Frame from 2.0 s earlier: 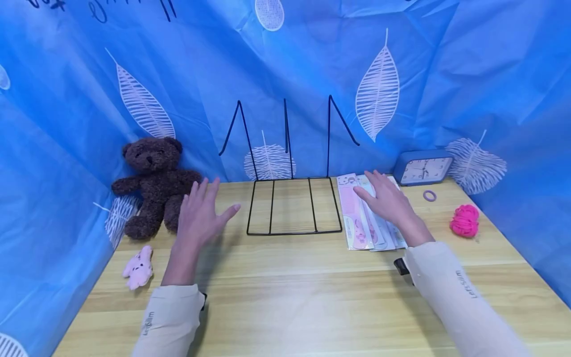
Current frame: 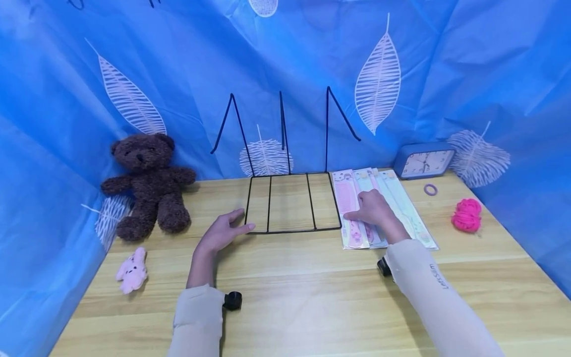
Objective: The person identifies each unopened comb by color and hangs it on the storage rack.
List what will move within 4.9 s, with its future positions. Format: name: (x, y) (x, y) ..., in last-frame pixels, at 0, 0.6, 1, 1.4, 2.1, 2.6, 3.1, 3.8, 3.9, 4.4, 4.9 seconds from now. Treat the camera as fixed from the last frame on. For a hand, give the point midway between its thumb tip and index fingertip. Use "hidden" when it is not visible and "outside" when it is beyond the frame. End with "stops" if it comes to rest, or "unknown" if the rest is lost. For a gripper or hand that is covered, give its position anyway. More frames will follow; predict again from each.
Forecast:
packaged pink comb: (352, 209) (352, 207) (355, 202) (354, 193) (358, 181) (360, 170) (371, 161) (376, 164) (375, 164) (369, 173) (368, 179)
right hand: (353, 211) (358, 207) (360, 202) (361, 194) (368, 186) (373, 175) (381, 169) (386, 181) (385, 181) (384, 185) (383, 190)

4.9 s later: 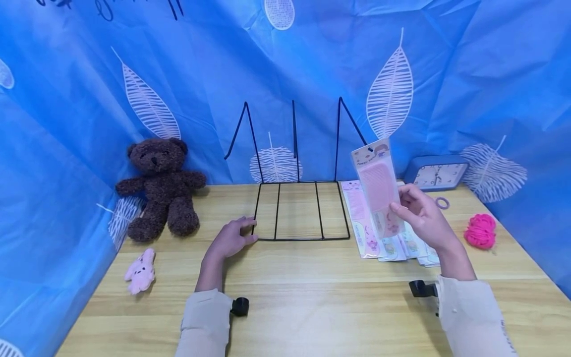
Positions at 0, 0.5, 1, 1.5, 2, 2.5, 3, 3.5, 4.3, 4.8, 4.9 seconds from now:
packaged pink comb: (379, 188) (374, 184) (366, 177) (356, 172) (350, 165) (347, 157) (343, 148) stops
right hand: (394, 201) (388, 195) (376, 187) (365, 181) (355, 174) (352, 167) (349, 160) stops

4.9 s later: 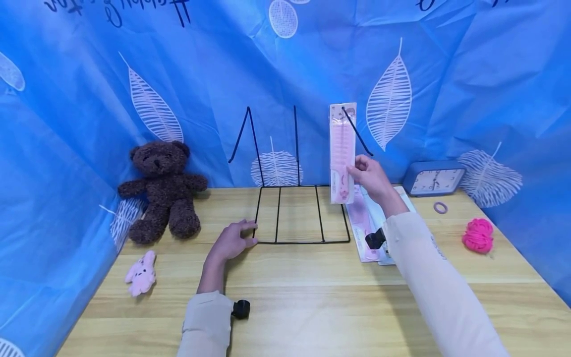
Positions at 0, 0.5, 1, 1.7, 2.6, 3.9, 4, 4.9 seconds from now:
packaged pink comb: (360, 222) (360, 222) (360, 222) (357, 223) (354, 223) (366, 212) (368, 210) (379, 178)
right hand: (349, 164) (353, 172) (367, 188) (359, 205) (354, 212) (370, 198) (372, 195) (389, 170)

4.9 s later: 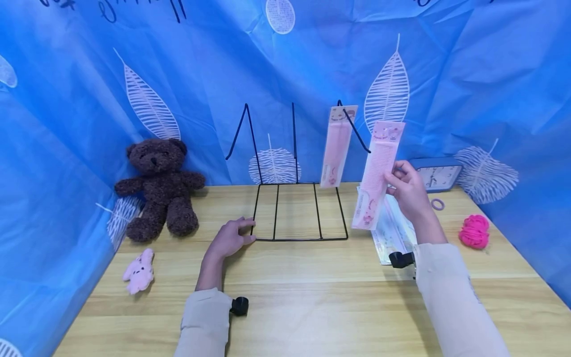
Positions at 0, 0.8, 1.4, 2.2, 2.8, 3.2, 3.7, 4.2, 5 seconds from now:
packaged pink comb: (377, 176) (383, 180) (366, 191) (355, 181) (354, 179) (350, 172) (346, 164) (344, 158) (340, 150)
right hand: (387, 167) (394, 177) (380, 190) (363, 177) (362, 174) (358, 164) (354, 156) (352, 151) (357, 157)

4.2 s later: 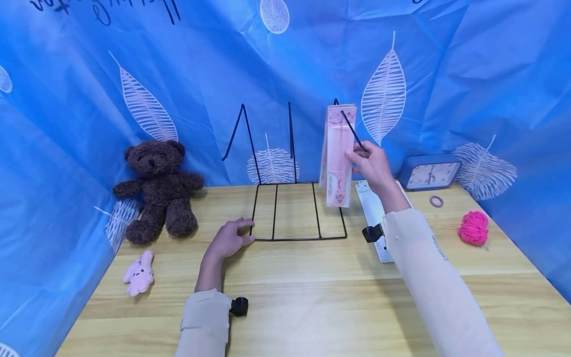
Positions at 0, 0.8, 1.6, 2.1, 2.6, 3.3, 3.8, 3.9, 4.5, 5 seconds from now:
right hand: (349, 150) (354, 155) (374, 184) (377, 194) (375, 200) (375, 205) (375, 207) (375, 207) (379, 198) (381, 188)

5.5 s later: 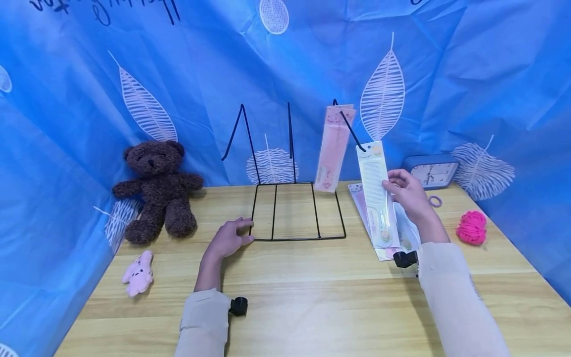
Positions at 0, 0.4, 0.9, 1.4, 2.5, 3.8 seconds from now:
packaged pale green comb: (377, 194) (378, 183) (383, 168) (384, 163) (358, 175) (317, 194)
right hand: (386, 177) (390, 168) (397, 157) (401, 153) (372, 167) (324, 184)

